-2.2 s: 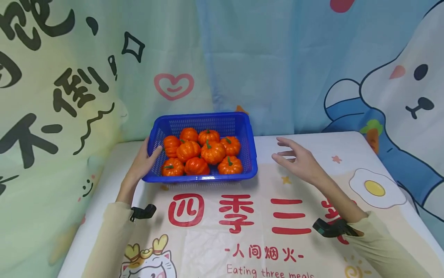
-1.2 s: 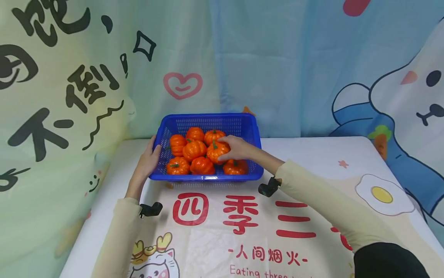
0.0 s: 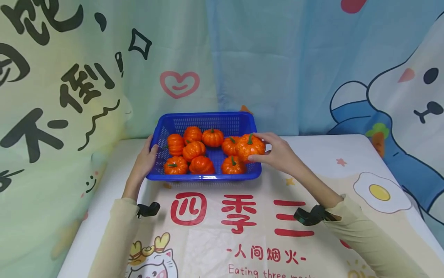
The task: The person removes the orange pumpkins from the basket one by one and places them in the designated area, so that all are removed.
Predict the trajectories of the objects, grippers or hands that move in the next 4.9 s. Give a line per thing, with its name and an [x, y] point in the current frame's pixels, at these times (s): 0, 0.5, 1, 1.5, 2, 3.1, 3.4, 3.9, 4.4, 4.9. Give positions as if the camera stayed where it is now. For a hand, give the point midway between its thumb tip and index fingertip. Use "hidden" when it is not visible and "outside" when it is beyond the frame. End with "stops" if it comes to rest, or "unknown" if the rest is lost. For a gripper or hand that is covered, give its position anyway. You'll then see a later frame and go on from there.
small orange pumpkin: [250, 148] [276, 135] [270, 141] stops
right hand: [255, 146] [280, 133] [275, 139] [275, 139] [275, 138] [264, 167] [260, 168] [250, 169] [227, 168] [189, 140]

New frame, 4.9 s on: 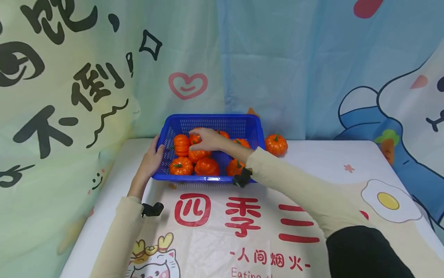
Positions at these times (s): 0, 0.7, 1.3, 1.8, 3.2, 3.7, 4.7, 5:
small orange pumpkin: [182, 144] [181, 145] [181, 145] [181, 141] [260, 180] [280, 181] [293, 174] [304, 152]
right hand: [196, 141] [185, 141] [186, 143] [186, 139] [271, 179] [289, 180] [303, 172] [313, 152]

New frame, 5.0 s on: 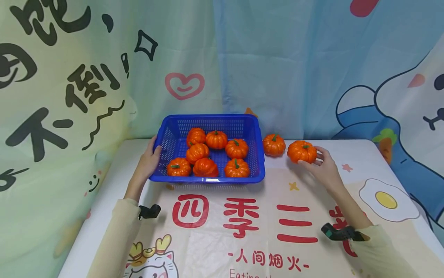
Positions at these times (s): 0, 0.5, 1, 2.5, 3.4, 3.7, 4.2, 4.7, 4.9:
small orange pumpkin: [216, 140] [216, 140] [216, 140] [216, 140] [215, 140] [215, 139] [214, 133] [255, 166] [269, 172]
right hand: [311, 152] [305, 145] [306, 145] [257, 170] [221, 138] [221, 138] [219, 131] [258, 163] [272, 171]

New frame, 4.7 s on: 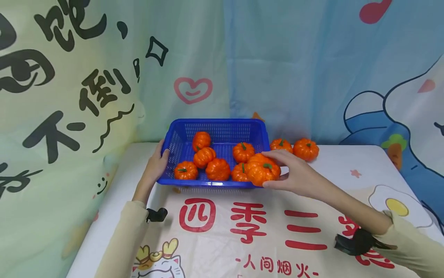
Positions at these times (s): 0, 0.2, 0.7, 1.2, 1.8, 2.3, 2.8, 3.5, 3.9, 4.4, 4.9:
small orange pumpkin: [263, 170] [278, 175] [290, 189] [312, 186] [336, 165] [337, 153] [332, 150] stops
right hand: [266, 167] [280, 174] [293, 187] [314, 184] [339, 164] [342, 150] [335, 148] [336, 147] [325, 141] [300, 167] [265, 171]

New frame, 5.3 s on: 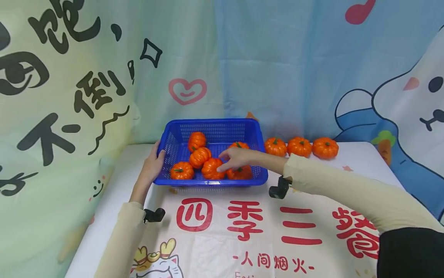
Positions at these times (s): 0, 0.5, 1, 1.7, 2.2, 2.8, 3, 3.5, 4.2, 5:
small orange pumpkin: [213, 169] [212, 170] [211, 170] [257, 169] [292, 181] [291, 165] [290, 165] [288, 162] [285, 160] [286, 164]
right hand: [224, 162] [215, 165] [214, 168] [260, 161] [297, 173] [294, 159] [293, 160] [289, 156] [290, 154] [291, 158]

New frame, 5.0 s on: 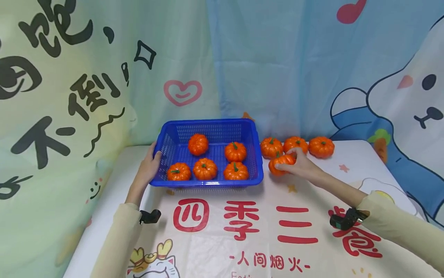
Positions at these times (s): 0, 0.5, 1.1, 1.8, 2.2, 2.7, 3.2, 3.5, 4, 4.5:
small orange pumpkin: [282, 164] [278, 167] stops
right hand: [286, 158] [283, 162] [280, 165] [278, 166] [279, 160] [268, 169] [252, 173] [239, 165] [216, 150] [200, 141]

